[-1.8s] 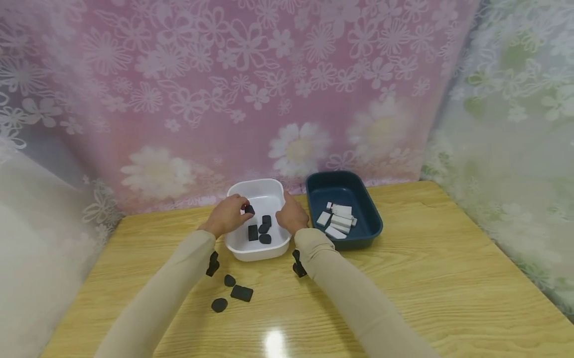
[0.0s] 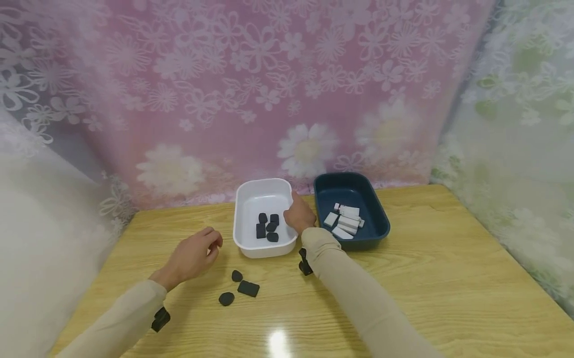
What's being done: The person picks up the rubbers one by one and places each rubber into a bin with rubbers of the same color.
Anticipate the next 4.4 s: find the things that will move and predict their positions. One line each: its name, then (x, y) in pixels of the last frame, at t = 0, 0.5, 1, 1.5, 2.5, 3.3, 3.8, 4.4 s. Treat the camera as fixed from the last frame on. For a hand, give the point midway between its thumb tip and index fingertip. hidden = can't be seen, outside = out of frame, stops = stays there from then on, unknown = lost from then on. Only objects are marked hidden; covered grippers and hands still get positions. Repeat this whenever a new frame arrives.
black oval rubber: (226, 298) (226, 296) (226, 297) (236, 235) hidden (260, 244) stops
left hand: (227, 246) (239, 290) (234, 299) (245, 242) (268, 243) (267, 232) (246, 248) (243, 279)

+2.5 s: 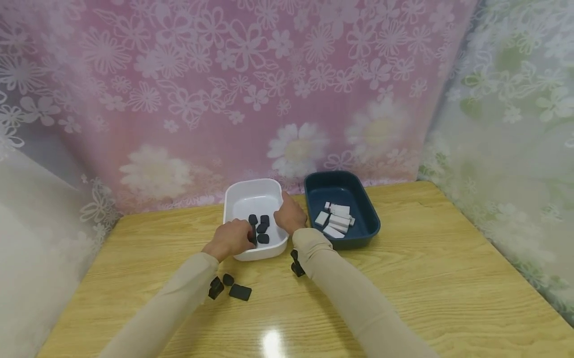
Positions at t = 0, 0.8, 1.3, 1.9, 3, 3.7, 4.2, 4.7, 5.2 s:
black teardrop-shaped rubber: (228, 279) (228, 279) (228, 279) (226, 283) (220, 233) (243, 233) (241, 237) (239, 240) (237, 244)
left hand: (259, 245) (258, 234) (236, 251) (234, 283) (230, 235) (251, 234) (247, 240) (256, 228) (255, 273)

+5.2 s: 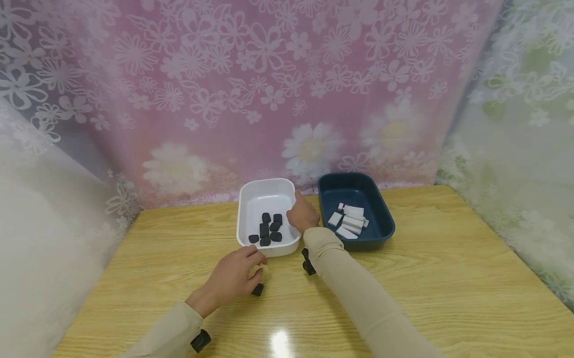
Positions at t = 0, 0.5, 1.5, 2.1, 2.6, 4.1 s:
black rectangular rubber: (257, 289) (256, 289) (258, 282) (269, 228) (278, 227) (286, 230)
left hand: (270, 267) (264, 287) (269, 282) (278, 232) (289, 231) (290, 235)

